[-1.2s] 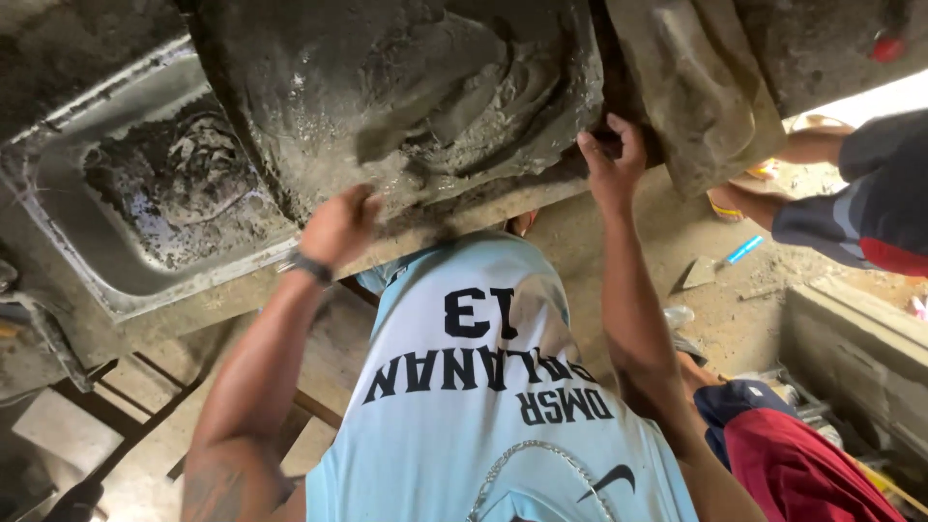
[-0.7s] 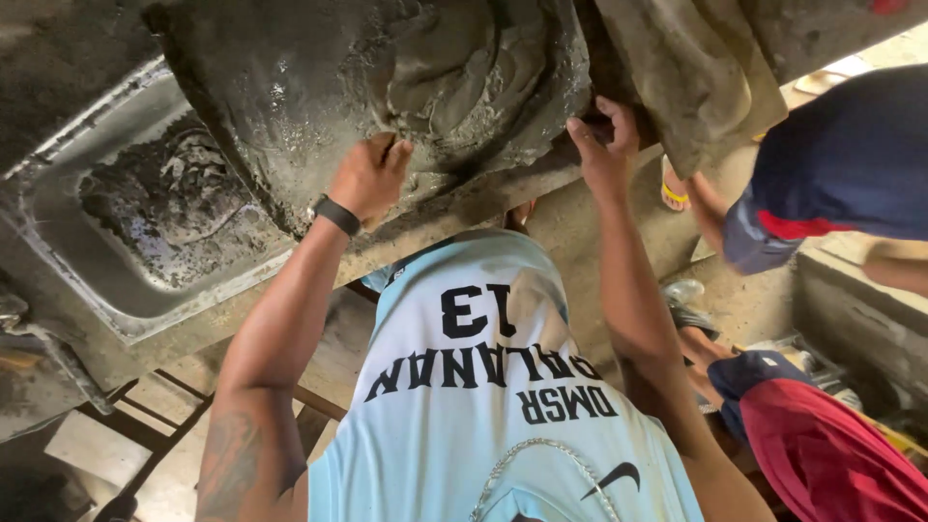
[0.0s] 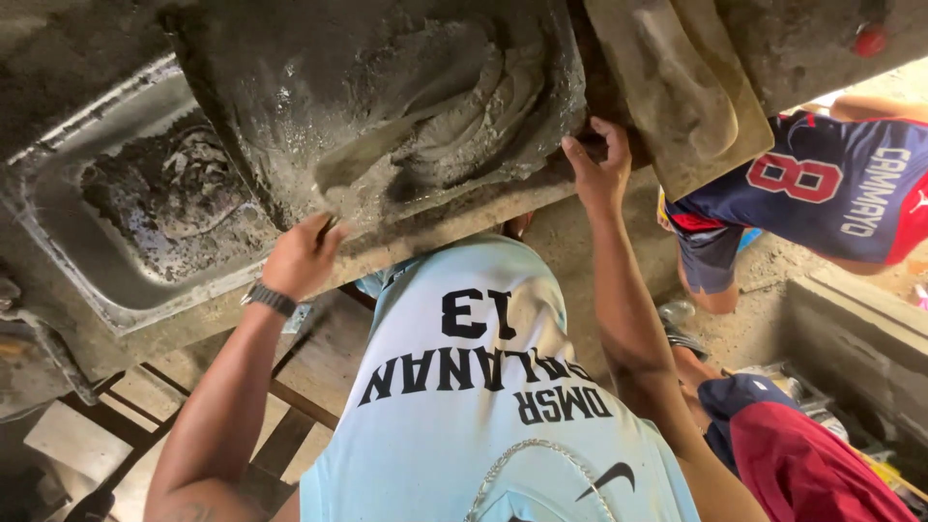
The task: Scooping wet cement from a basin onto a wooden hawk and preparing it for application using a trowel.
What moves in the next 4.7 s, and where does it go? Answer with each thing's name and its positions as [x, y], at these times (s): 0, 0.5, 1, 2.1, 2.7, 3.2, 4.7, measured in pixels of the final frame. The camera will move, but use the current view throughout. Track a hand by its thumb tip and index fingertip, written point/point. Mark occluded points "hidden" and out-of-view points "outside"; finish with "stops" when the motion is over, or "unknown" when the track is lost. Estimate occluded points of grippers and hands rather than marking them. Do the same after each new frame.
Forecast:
wooden-handled metal trowel: [341, 171] [396, 132] [382, 156] [381, 149] [407, 158] [458, 140] [403, 184]
left hand: [345, 228]/[336, 223] [410, 174]/[406, 171] [387, 227]/[380, 233] [378, 208]/[371, 197] [408, 215]/[399, 211] [461, 187]/[451, 178] [410, 234]/[392, 211]

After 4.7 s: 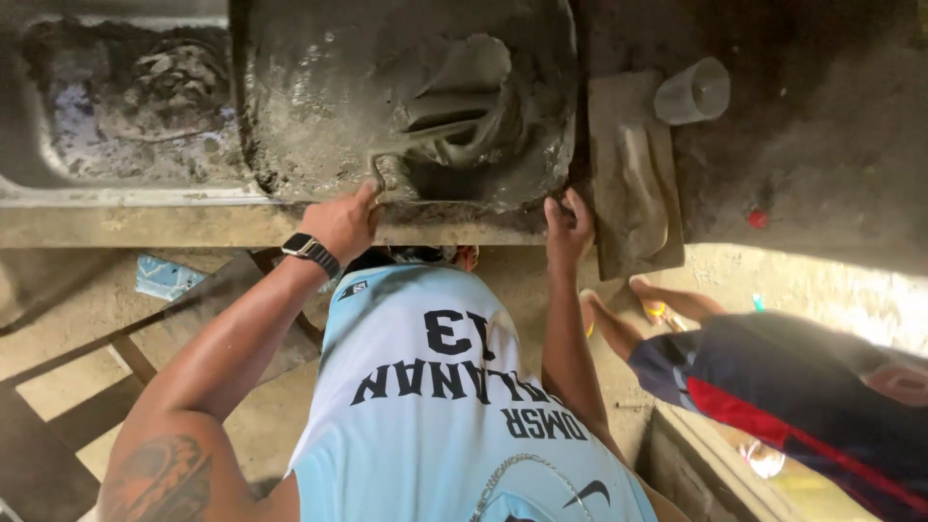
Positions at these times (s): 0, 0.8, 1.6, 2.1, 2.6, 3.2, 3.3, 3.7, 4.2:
wooden-handled metal trowel: [390, 173] [311, 148] [307, 160] stops
left hand: [383, 213]/[374, 188] [278, 221]/[274, 219] [55, 247]/[110, 233] [86, 267]/[128, 263] [87, 257]/[128, 253] [78, 265]/[118, 257] [78, 265]/[117, 259] [74, 262]/[111, 256] [78, 269]/[117, 262]
right hand: [550, 200]/[570, 192] [329, 196]/[330, 173] outside unknown

